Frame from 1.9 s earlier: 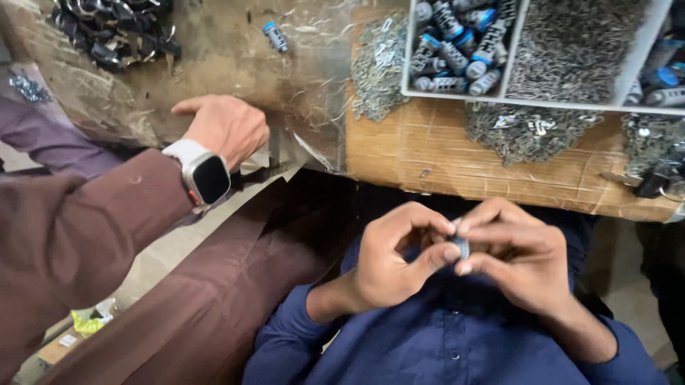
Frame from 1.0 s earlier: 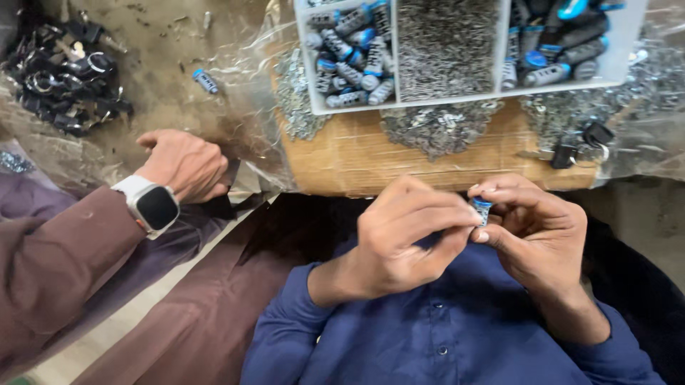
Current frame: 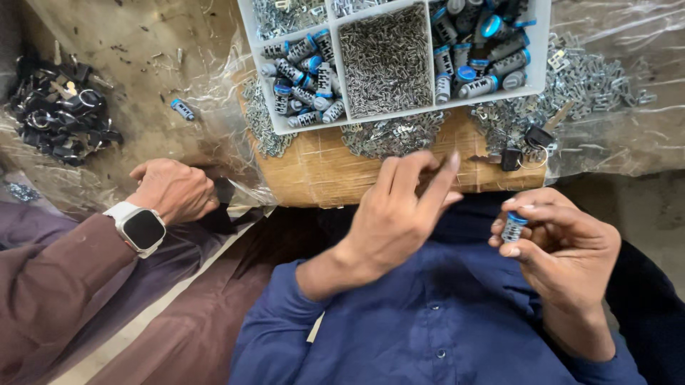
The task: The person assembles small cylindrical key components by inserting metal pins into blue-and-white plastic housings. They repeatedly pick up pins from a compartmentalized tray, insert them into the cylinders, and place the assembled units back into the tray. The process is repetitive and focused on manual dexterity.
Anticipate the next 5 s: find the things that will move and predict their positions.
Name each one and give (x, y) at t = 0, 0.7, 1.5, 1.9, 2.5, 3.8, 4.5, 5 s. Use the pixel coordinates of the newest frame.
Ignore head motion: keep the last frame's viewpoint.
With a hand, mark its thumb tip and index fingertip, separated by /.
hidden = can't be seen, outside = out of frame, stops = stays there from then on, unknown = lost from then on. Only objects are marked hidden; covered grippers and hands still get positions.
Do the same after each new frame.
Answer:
grey lock cylinder with blue cap: (514, 227) (425, 215) (371, 214) (377, 213) (374, 218) (399, 212) (407, 201) (622, 206)
left hand: (458, 195)/(461, 158) (400, 223)/(405, 210) (308, 185)/(268, 149) (303, 196)/(272, 162) (312, 203)/(284, 177) (319, 211)/(312, 190) (385, 219)/(383, 213) (509, 169)/(521, 145)
right hand: (504, 242)/(521, 213) (424, 232)/(428, 199) (376, 231)/(370, 203) (384, 229)/(378, 201) (379, 234)/(374, 206) (400, 226)/(397, 199) (410, 220)/(412, 188) (622, 208)/(622, 198)

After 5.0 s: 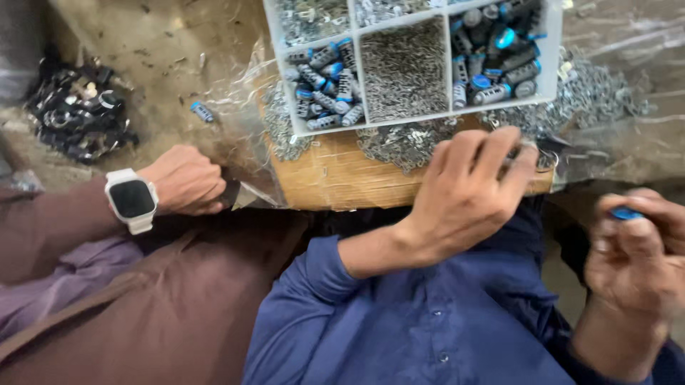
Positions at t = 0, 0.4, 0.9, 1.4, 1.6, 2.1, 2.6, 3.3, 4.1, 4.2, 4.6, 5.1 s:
grey lock cylinder with blue cap: (625, 217) (440, 214) (417, 286) (428, 280) (434, 278) (297, 308) hidden hidden hidden hidden hidden hidden
grey lock cylinder with blue cap: (504, 40) (504, 40) (504, 40) (504, 40) (504, 40) (504, 40) (529, 27) (439, 29) (439, 38) (440, 35) (439, 40) (437, 44)
black-headed keys on a ring: (542, 154) (417, 227) (427, 311) (429, 317) (433, 301) hidden hidden hidden hidden hidden hidden hidden
left hand: (517, 174)/(529, 151) (430, 223)/(419, 210) (388, 289)/(398, 290) (409, 316)/(419, 305) (409, 291)/(424, 281) (373, 199)/(389, 189) (408, 63)/(400, 60) (402, 58)/(405, 38) (406, 64)/(397, 42) (409, 59)/(398, 47) (412, 51)/(403, 49) (418, 46)/(407, 38)
right hand: (625, 219)/(625, 209) (455, 217)/(447, 205) (421, 287)/(418, 253) (435, 294)/(423, 278) (437, 282)/(443, 278) (482, 167)/(479, 148) (511, 41)/(544, 4) (431, 49)/(449, 1) (433, 54)/(456, 14) (434, 51)/(458, 11) (431, 51)/(456, 20) (432, 61)/(453, 35)

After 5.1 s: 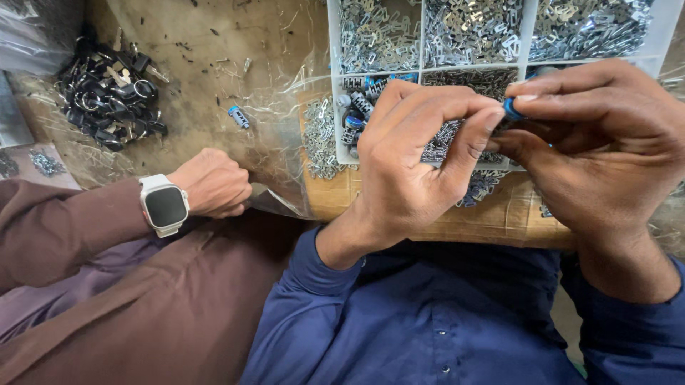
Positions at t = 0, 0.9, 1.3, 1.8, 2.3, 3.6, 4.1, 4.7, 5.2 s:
grey lock cylinder with blue cap: (510, 111) (522, 99) (519, 99) (517, 101) (511, 105) (512, 109) (502, 115) (519, 97) (513, 108)
left hand: (498, 118)/(489, 108) (476, 111)/(468, 99) (482, 111)/(473, 101) (497, 115)/(486, 109) (498, 125)/(492, 103) (488, 121)/(478, 113) (482, 121)/(465, 110) (479, 116)/(471, 106) (496, 124)/(492, 110)
right hand: (498, 124)/(528, 105) (509, 113)/(546, 79) (510, 111)/(541, 82) (502, 114)/(535, 90) (506, 117)/(532, 96) (502, 126)/(531, 106) (500, 127)/(517, 103) (513, 113)/(539, 86) (508, 126)/(526, 103)

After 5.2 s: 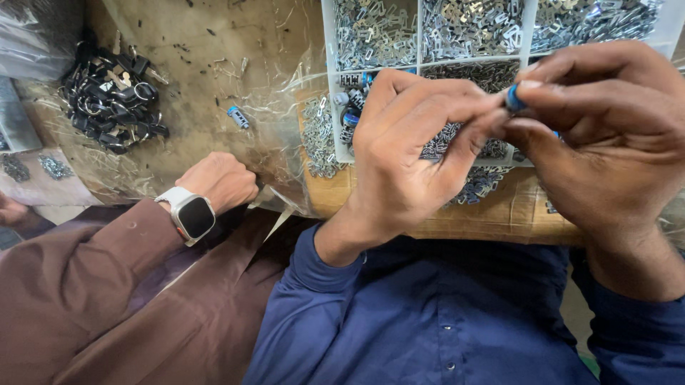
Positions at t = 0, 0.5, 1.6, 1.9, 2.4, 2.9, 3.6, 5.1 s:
left hand: (494, 118)/(490, 104) (489, 118)/(486, 103) (481, 102)/(476, 78) (483, 116)/(476, 103) (473, 114)/(467, 98) (475, 102)/(466, 91) (485, 112)/(482, 102) (487, 115)/(474, 108)
right hand: (508, 118)/(526, 95) (501, 116)/(522, 96) (509, 112)/(543, 81) (504, 117)/(545, 93) (507, 112)/(530, 79) (508, 115)/(535, 82) (504, 120)/(532, 84) (507, 117)/(541, 92)

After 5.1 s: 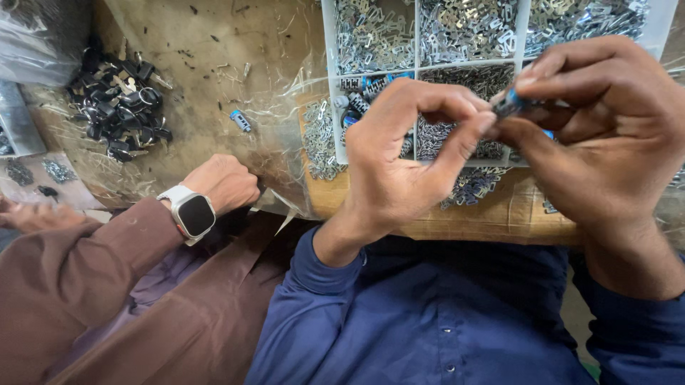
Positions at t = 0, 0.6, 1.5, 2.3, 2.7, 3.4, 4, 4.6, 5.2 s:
grey lock cylinder with blue cap: (507, 105) (508, 103) (513, 99) (500, 108) (500, 109) (514, 107) (536, 111) (658, 300) outside
left hand: (482, 115)/(469, 108) (478, 109)/(463, 95) (470, 115)/(467, 100) (475, 104)/(464, 97) (485, 116)/(467, 111) (485, 118)/(454, 111) (453, 132)/(429, 116) (667, 157)/(679, 148) (520, 327)/(535, 321)
right hand: (503, 117)/(535, 92) (504, 117)/(535, 86) (506, 117)/(538, 82) (488, 120)/(538, 91) (493, 122)/(523, 97) (497, 118)/(544, 90) (531, 132)/(572, 89) (639, 306)/(676, 295) (677, 284)/outside

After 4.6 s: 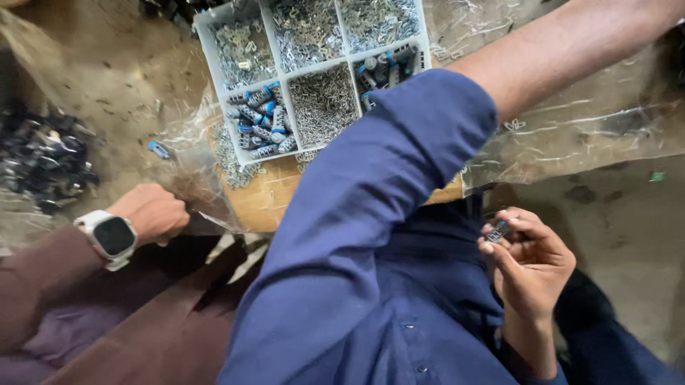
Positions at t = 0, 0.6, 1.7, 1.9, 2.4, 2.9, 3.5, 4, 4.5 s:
grey lock cylinder with blue cap: (497, 232) (511, 199) (458, 208) (444, 223) (406, 224) (393, 225) (394, 229) (393, 250) (435, 239)
left hand: (454, 120)/(458, 112) (355, 262)/(358, 252) (395, 208)/(391, 177) (401, 209)/(390, 171) (364, 225)/(364, 209) (326, 215)/(322, 211) (371, 226)/(372, 216) (370, 241)/(379, 224) (380, 220)/(382, 201)
right hand: (487, 241)/(506, 225) (502, 215)/(526, 196) (452, 221)/(470, 194) (439, 232)/(452, 208) (404, 240)/(411, 208) (393, 242)/(398, 211) (393, 245)/(396, 213) (391, 260)/(391, 228) (431, 251)/(439, 226)

